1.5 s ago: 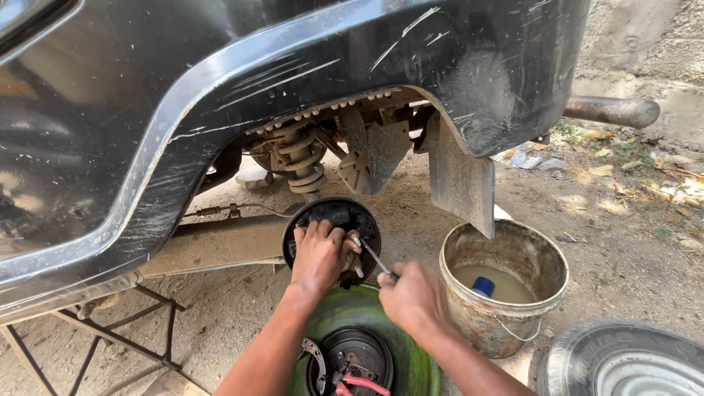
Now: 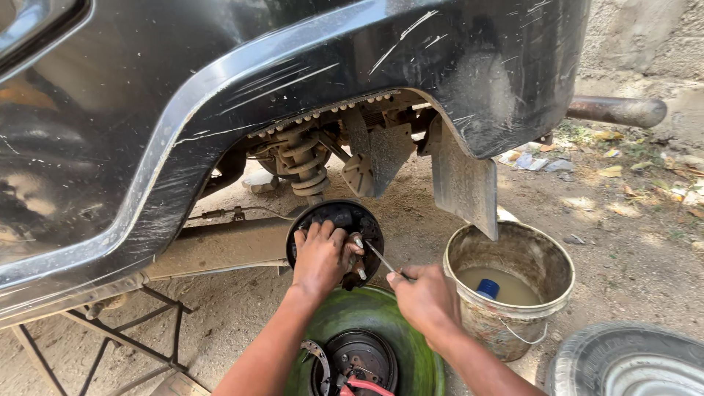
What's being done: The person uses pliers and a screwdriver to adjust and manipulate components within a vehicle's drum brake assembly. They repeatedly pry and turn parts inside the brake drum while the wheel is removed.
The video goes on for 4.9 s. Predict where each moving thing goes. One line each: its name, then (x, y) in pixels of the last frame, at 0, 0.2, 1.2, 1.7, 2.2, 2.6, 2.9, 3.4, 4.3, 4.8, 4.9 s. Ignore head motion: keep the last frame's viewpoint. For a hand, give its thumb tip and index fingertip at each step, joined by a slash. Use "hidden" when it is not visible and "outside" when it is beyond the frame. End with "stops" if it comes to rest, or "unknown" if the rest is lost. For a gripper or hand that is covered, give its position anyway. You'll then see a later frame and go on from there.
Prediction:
green-handled screwdriver: (388, 266) (382, 269) (393, 261) (434, 265) (399, 234) (380, 226) (383, 219) (396, 245) (386, 300) (345, 331) (343, 331)
dark brake shoe with lever: hidden hidden hidden hidden hidden hidden hidden (408, 299) (368, 318) (338, 345) (335, 343)
left hand: (353, 247)/(342, 239) (351, 251)/(347, 240) (350, 249)/(346, 240) (362, 259)/(351, 234) (370, 259)/(367, 240) (364, 243)/(351, 233) (363, 246)/(349, 232) (362, 246)/(352, 232) (310, 300)/(306, 301) (326, 291)/(330, 299) (325, 290)/(328, 292)
right hand: (390, 277)/(408, 272) (381, 277)/(397, 275) (418, 280)/(415, 269) (437, 279)/(443, 265) (387, 256)/(400, 247) (379, 246)/(387, 245) (378, 241)/(383, 234) (403, 259)/(407, 250) (375, 334)/(397, 304) (344, 373)/(357, 352) (342, 373)/(349, 352)

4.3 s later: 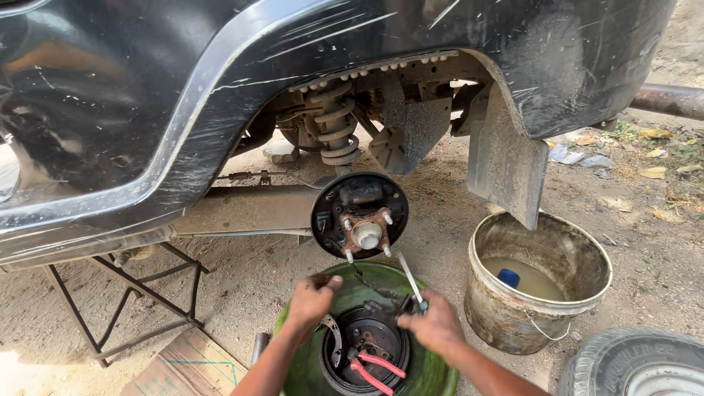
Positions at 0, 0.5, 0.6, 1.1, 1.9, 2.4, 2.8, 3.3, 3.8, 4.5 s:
green-handled screwdriver: (415, 288) (371, 314) (369, 314) (393, 303) (382, 288) (383, 287) (378, 280) (379, 289) (375, 295) (383, 285)
dark brake shoe with lever: (394, 304) (362, 327) (359, 324) (342, 336) (347, 339) (351, 332) (348, 332) (352, 338) (351, 329) (355, 339)
left hand: (337, 279)/(331, 280) (352, 273)/(356, 280) (351, 271)/(354, 274) (360, 271)/(357, 275) (357, 264)/(353, 273) (347, 261)/(345, 270) (352, 260)/(337, 266) (355, 261)/(341, 266) (357, 262)/(343, 266) (351, 263)/(343, 269)
right hand: (401, 321)/(425, 293) (368, 355)/(382, 336) (366, 355)/(374, 335) (391, 320)/(404, 325) (362, 280)/(361, 279) (361, 280)/(362, 278) (361, 278)/(358, 272) (366, 276)/(365, 276) (359, 293)/(357, 292) (370, 288)/(367, 293)

